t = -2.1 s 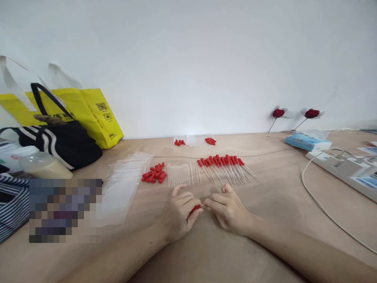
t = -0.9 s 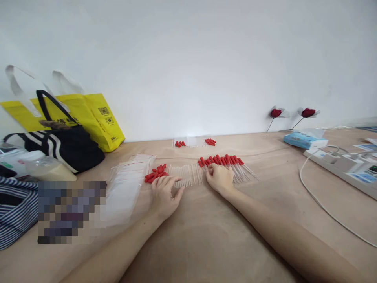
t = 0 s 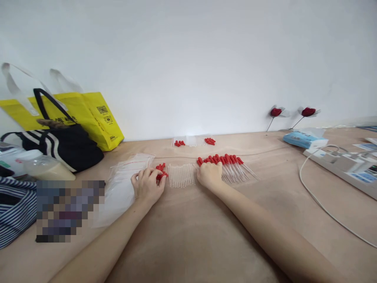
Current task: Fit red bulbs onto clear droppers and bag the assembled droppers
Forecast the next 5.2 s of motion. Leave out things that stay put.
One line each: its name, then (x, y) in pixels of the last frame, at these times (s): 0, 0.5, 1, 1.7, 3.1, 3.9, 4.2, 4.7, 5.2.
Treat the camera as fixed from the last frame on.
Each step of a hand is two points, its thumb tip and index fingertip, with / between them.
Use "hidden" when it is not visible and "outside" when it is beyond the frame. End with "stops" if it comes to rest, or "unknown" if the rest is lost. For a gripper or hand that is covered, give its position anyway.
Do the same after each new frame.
red rubber bulb: (161, 176) (194, 199) (194, 199) (192, 191) (193, 208) (194, 188) (205, 161) (205, 162) hidden
clear dropper tube: hidden (210, 176) (211, 192) (207, 194) (206, 204) (207, 192) (210, 168) hidden hidden
left hand: (163, 175)/(161, 176) (191, 201)/(192, 201) (196, 199)/(199, 199) (194, 191)/(196, 193) (202, 209)/(202, 205) (191, 192)/(192, 185) (186, 189)/(187, 186) (167, 175)/(165, 174) (166, 178)/(163, 180)
right hand: (201, 170)/(202, 172) (212, 176)/(210, 179) (220, 194)/(212, 194) (213, 200)/(211, 205) (211, 203)/(207, 207) (209, 194)/(207, 195) (211, 169)/(211, 172) (209, 168)/(211, 170) (191, 172)/(196, 175)

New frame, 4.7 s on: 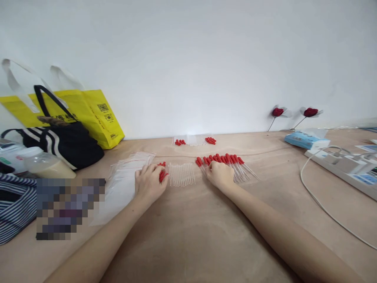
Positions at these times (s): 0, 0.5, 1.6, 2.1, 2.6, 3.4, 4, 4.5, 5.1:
red rubber bulb: hidden (164, 176) (198, 199) (197, 190) (197, 197) (196, 201) (207, 160) (205, 160) hidden
clear dropper tube: hidden hidden (216, 191) (211, 192) (208, 198) (206, 200) (211, 167) hidden hidden
left hand: (167, 174)/(165, 173) (166, 177)/(163, 179) (198, 199)/(201, 198) (196, 193)/(198, 193) (199, 196)/(201, 198) (201, 201)/(201, 202) (177, 181)/(175, 178) (162, 172)/(158, 171) (160, 167)/(159, 170)
right hand: (210, 168)/(212, 170) (192, 172)/(196, 174) (227, 193)/(215, 190) (217, 196)/(210, 192) (218, 202)/(206, 199) (211, 200)/(206, 200) (212, 166)/(212, 166) (204, 167)/(204, 170) (188, 170)/(192, 173)

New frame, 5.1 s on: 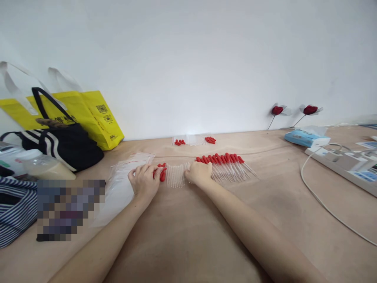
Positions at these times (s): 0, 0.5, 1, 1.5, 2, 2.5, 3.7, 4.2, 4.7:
red rubber bulb: (161, 166) (200, 199) (202, 201) (198, 193) (199, 201) (200, 204) (195, 167) (195, 162) (194, 163)
clear dropper tube: hidden (210, 173) (214, 194) (210, 195) (210, 200) (209, 203) (200, 175) hidden hidden
left hand: (160, 168)/(158, 170) (197, 198)/(196, 202) (201, 201)/(204, 201) (198, 194)/(201, 195) (201, 201)/(203, 204) (204, 204)/(204, 207) (171, 173)/(168, 165) (163, 169)/(157, 171) (161, 167)/(160, 169)
right hand: (188, 170)/(192, 173) (208, 174)/(207, 177) (221, 198)/(213, 195) (216, 200)/(209, 200) (223, 202)/(210, 201) (218, 204)/(210, 206) (201, 176)/(199, 175) (195, 169)/(196, 169) (188, 173)/(192, 176)

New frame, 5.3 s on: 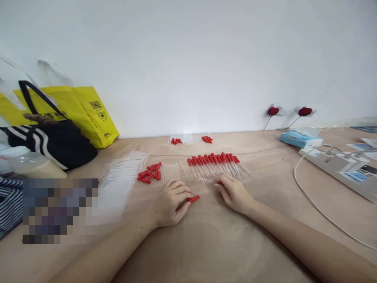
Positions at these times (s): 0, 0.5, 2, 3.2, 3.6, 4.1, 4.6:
red rubber bulb: (194, 199) (194, 195) (195, 201) (190, 202) (193, 166) (191, 161) hidden
clear dropper tube: (211, 181) (208, 186) (204, 200) (201, 200) (201, 174) hidden hidden
left hand: (190, 203)/(196, 202) (196, 196)/(197, 197) (197, 202)/(199, 205) (197, 200)/(197, 203) (164, 172)/(163, 169) (151, 170)/(152, 170) (157, 168)/(157, 169)
right hand: (218, 185)/(213, 185) (222, 191)/(208, 183) (217, 202)/(204, 201) (206, 200)/(201, 202) (202, 179)/(199, 180) (193, 169)/(193, 167) (186, 171)/(188, 170)

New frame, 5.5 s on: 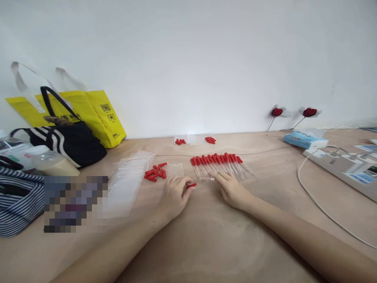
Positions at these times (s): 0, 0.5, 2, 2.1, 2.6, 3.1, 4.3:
red rubber bulb: (191, 186) (196, 186) (198, 192) (196, 191) (196, 191) (196, 167) (188, 163)
clear dropper tube: (209, 179) (208, 186) (204, 192) (204, 191) (204, 191) (204, 174) hidden
pile of red bulbs: (156, 173) (156, 173) (156, 173) (156, 173) (156, 173) (156, 173) (165, 168)
left hand: (193, 188)/(192, 185) (197, 188)/(200, 187) (198, 192)/(201, 195) (198, 191)/(201, 191) (197, 192)/(200, 190) (183, 176)/(183, 167) (170, 168)/(171, 164)
right hand: (222, 184)/(208, 175) (216, 188)/(208, 185) (211, 193)/(204, 195) (209, 192)/(204, 192) (210, 192)/(204, 190) (208, 178)/(206, 179) (190, 173)/(197, 169)

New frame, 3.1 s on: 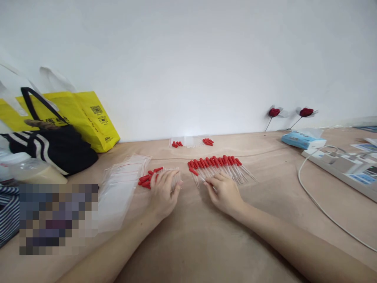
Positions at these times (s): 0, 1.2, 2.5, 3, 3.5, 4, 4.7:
red rubber bulb: (194, 171) (186, 168) hidden hidden hidden hidden hidden
red rubber bulb: hidden hidden hidden (173, 170) (178, 168) (192, 210) (190, 192)
clear dropper tube: hidden hidden hidden hidden (215, 181) (212, 193) (202, 190)
pile of red bulbs: (148, 178) (160, 176) (168, 183) stops
bunch of clear dropper tubes: hidden (175, 180) (183, 178) stops
left hand: (180, 182)/(180, 173) (166, 173)/(168, 169) (169, 167)/(171, 168) (178, 172)/(172, 173) (175, 172)/(176, 171) (195, 213)/(197, 207) (193, 193)/(193, 193)
right hand: (207, 183)/(205, 184) (188, 178)/(195, 174) (172, 201)/(179, 197) (190, 201)/(185, 193) (227, 192)/(215, 184) (219, 195)/(214, 197) (215, 195)/(202, 189)

